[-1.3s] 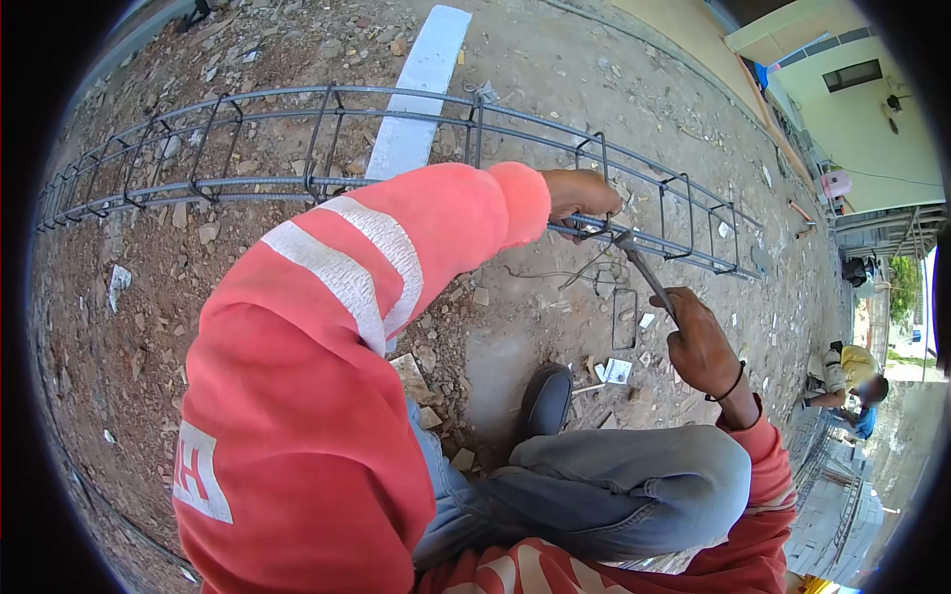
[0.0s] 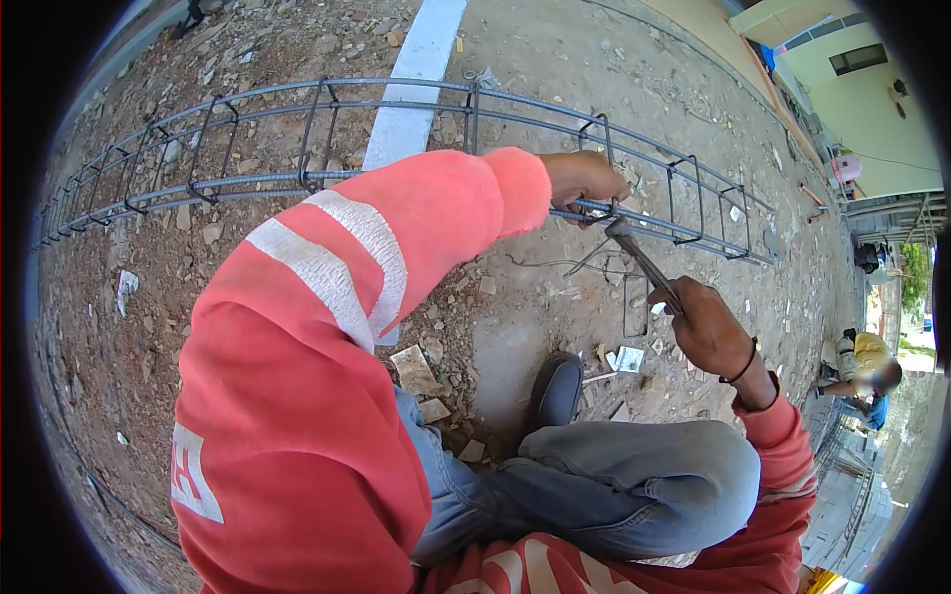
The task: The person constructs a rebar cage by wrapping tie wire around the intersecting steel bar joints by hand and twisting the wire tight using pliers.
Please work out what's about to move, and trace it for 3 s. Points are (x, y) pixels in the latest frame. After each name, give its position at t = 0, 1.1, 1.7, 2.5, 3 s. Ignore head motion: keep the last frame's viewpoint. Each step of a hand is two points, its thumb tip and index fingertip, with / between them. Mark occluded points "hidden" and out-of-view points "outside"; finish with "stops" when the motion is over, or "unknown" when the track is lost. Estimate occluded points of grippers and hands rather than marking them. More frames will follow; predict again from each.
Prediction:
long metal pliers: (648, 267) (646, 276) (641, 269) (633, 279) (620, 282)
right hand: (683, 317)/(661, 299) (669, 331)/(645, 297) (651, 320)/(655, 295) (631, 329)/(642, 319) (609, 348)/(606, 319)

